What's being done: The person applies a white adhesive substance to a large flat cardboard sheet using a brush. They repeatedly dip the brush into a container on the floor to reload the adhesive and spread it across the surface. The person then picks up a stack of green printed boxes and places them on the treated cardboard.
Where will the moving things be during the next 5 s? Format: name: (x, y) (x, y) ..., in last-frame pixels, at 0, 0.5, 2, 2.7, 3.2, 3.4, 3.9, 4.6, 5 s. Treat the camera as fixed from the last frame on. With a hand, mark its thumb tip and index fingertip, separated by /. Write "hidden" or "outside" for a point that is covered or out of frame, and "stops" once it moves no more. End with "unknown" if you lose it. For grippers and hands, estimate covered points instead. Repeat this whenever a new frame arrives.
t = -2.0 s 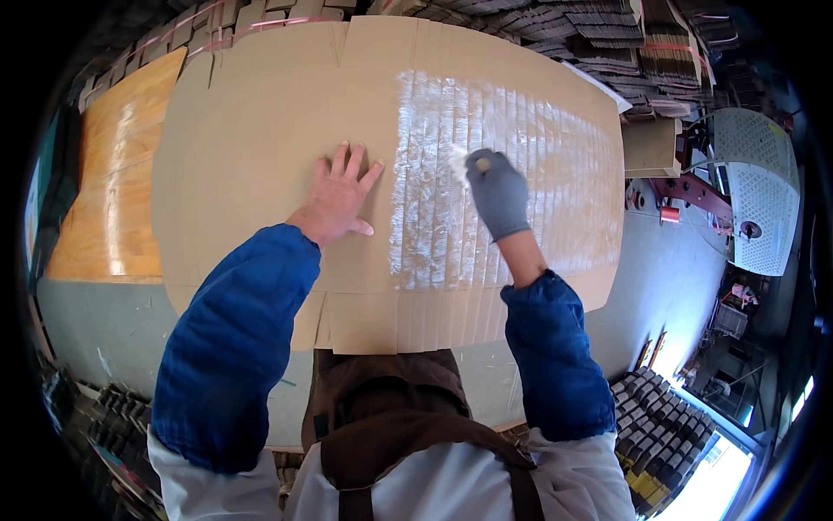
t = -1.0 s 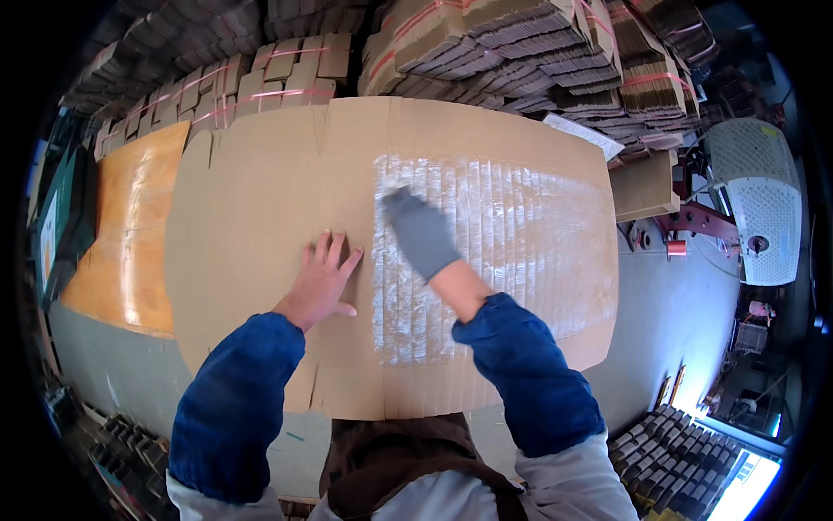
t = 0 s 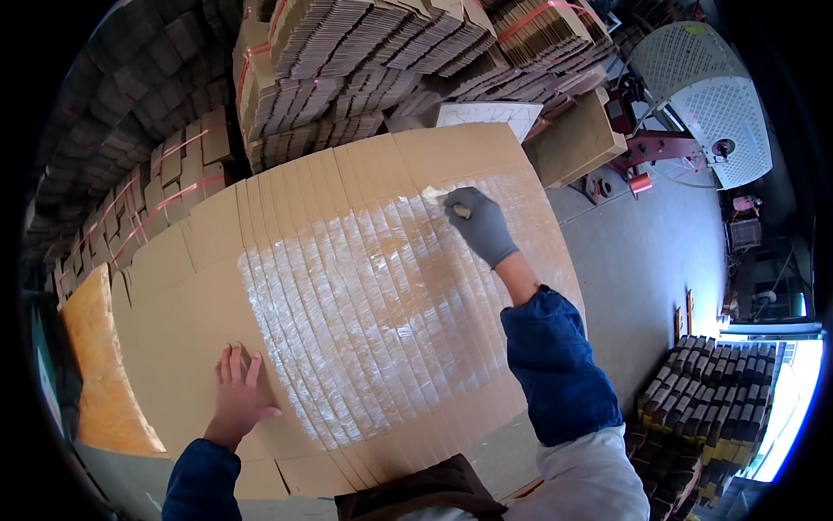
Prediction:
glue brush with wooden handle: (445, 202) (499, 188) (514, 181) (522, 175) (545, 174) (532, 177) (520, 174) (504, 187) (479, 198)
right hand: (451, 210)/(452, 203) (490, 201)/(496, 189) (514, 193)/(513, 182) (523, 188)/(522, 178) (540, 186)/(539, 178) (533, 184)/(532, 178) (523, 183)/(522, 174) (504, 199)/(503, 191) (488, 209)/(484, 201)

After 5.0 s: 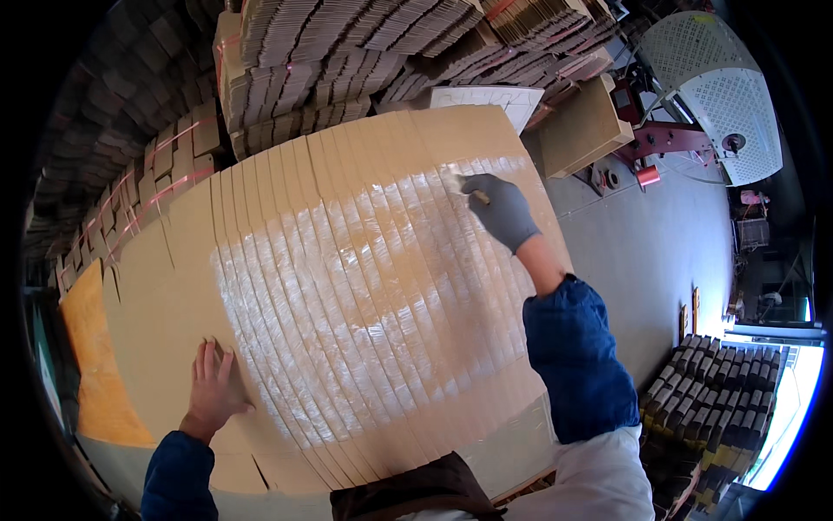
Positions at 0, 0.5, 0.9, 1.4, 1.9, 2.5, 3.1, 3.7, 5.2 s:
glue brush with wooden handle: (462, 186) (460, 171) (438, 162) (418, 186) (375, 201) (346, 209) (335, 231) (265, 242) (286, 208)
left hand: (248, 412)/(227, 355) (253, 411)/(231, 352) (253, 411)/(231, 354) (256, 408)/(235, 350) (259, 407)/(237, 350) (257, 407)/(235, 350) (263, 405)/(243, 349) stops
right hand: (472, 199)/(468, 190) (457, 154)/(462, 155) (440, 167)/(439, 161) (431, 207)/(421, 197) (392, 219)/(378, 207) (360, 218)/(354, 215) (337, 233)/(335, 234) (273, 246)/(272, 246) (281, 210)/(287, 205)

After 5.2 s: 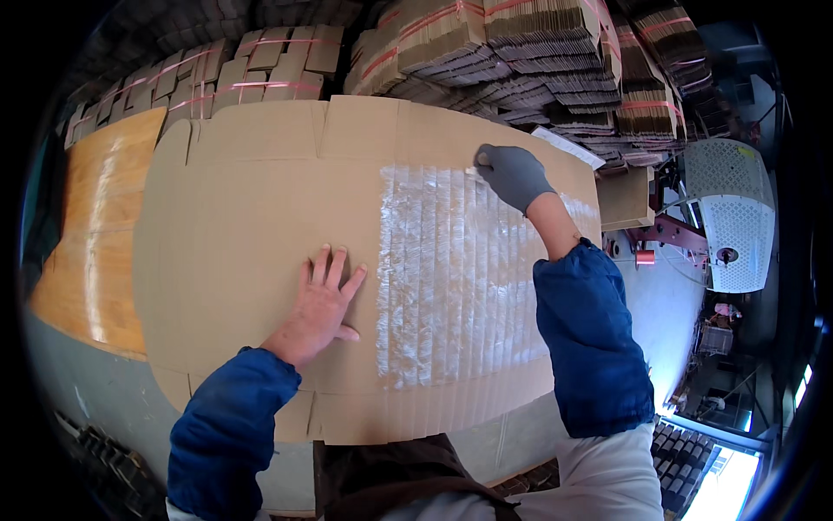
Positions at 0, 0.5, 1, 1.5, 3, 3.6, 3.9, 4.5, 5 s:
glue brush with wooden handle: (478, 167) (451, 187) (444, 201) (405, 213) (409, 267) (406, 323) (402, 355) (401, 380) (447, 340)
right hand: (476, 167)/(476, 165) (455, 184)/(457, 179) (447, 196)/(453, 197) (405, 216)/(412, 212) (398, 268)/(404, 265) (403, 325)/(408, 319) (402, 354)/(406, 348) (413, 386)/(416, 382) (443, 368)/(436, 358)

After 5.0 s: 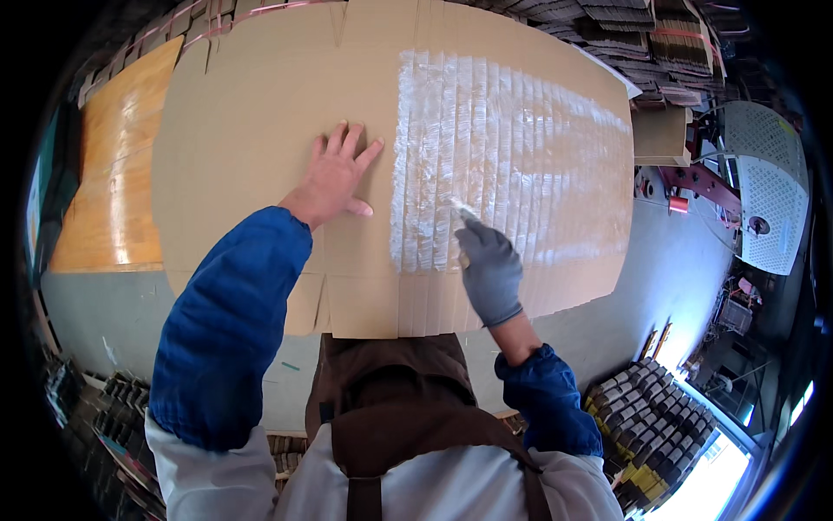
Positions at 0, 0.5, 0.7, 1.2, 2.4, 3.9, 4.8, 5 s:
glue brush with wooden handle: (465, 221) (472, 158) (430, 154) (461, 232) (464, 229) (547, 261) (540, 226) (522, 198)
left hand: (364, 209)/(379, 141) (365, 211)/(379, 141) (365, 211)/(379, 141) (362, 208)/(377, 140) (361, 206)/(376, 138) (349, 204)/(369, 136) (345, 206)/(366, 136) (344, 209)/(363, 138)
right hand: (459, 252)/(452, 240) (470, 179)/(466, 163) (455, 167)/(448, 156) (458, 256)/(458, 245) (468, 245)/(471, 239) (546, 283)/(542, 268) (541, 249)/(542, 237) (527, 221)/(525, 211)

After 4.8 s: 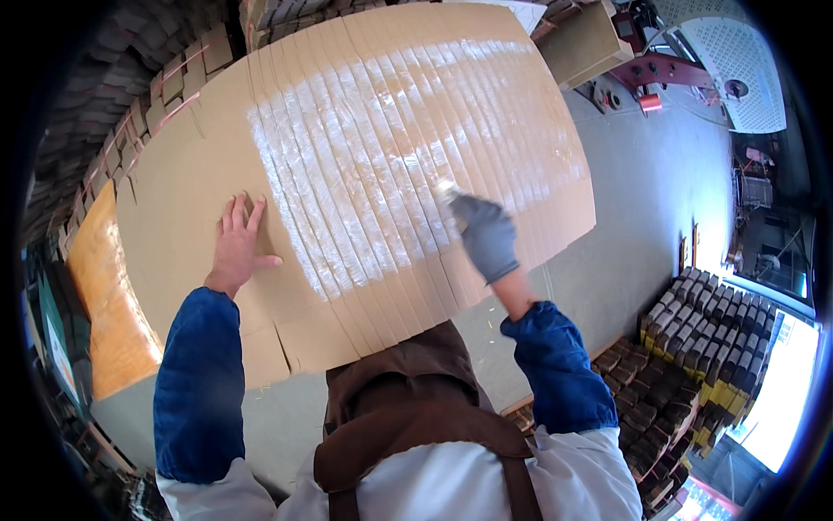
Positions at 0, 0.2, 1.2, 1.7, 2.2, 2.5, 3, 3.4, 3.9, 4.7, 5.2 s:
glue brush with wooden handle: (450, 198) (407, 182) (443, 104) (390, 108) (452, 58) (434, 62) (477, 49) (441, 52) (475, 47) (471, 41) (410, 46)
right hand: (464, 220)/(457, 208) (425, 202)/(416, 194) (454, 120)/(445, 109) (413, 113)/(404, 107) (445, 73)/(440, 69) (451, 74)/(445, 69) (474, 62)/(471, 61) (443, 70)/(434, 64) (476, 55)/(472, 54) (464, 35)/(465, 31) (408, 37)/(412, 33)

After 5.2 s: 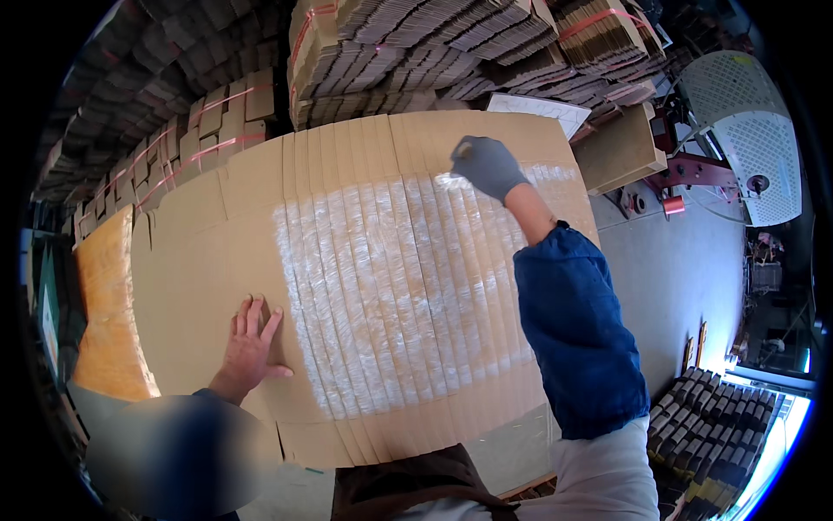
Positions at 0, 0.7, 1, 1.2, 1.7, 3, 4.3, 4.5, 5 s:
glue brush with wooden handle: (453, 169) (419, 173) (384, 181) (427, 168) (571, 183) (631, 356) (481, 365) (477, 349) (477, 337)
left hand: (285, 376)/(274, 312) (289, 376)/(276, 313) (288, 376)/(276, 314) (290, 374)/(278, 311) (284, 375)/(274, 312) (264, 327)/(256, 289) (458, 435)/(455, 432) (460, 443)/(457, 441) (472, 443)/(469, 440)
right hand: (452, 159)/(457, 153) (421, 159)/(428, 154) (386, 163)/(394, 159) (414, 158)/(419, 158) (556, 184)/(554, 179) (645, 361)/(639, 355) (494, 369)/(488, 366) (489, 350)/(483, 350) (493, 339)/(486, 338)

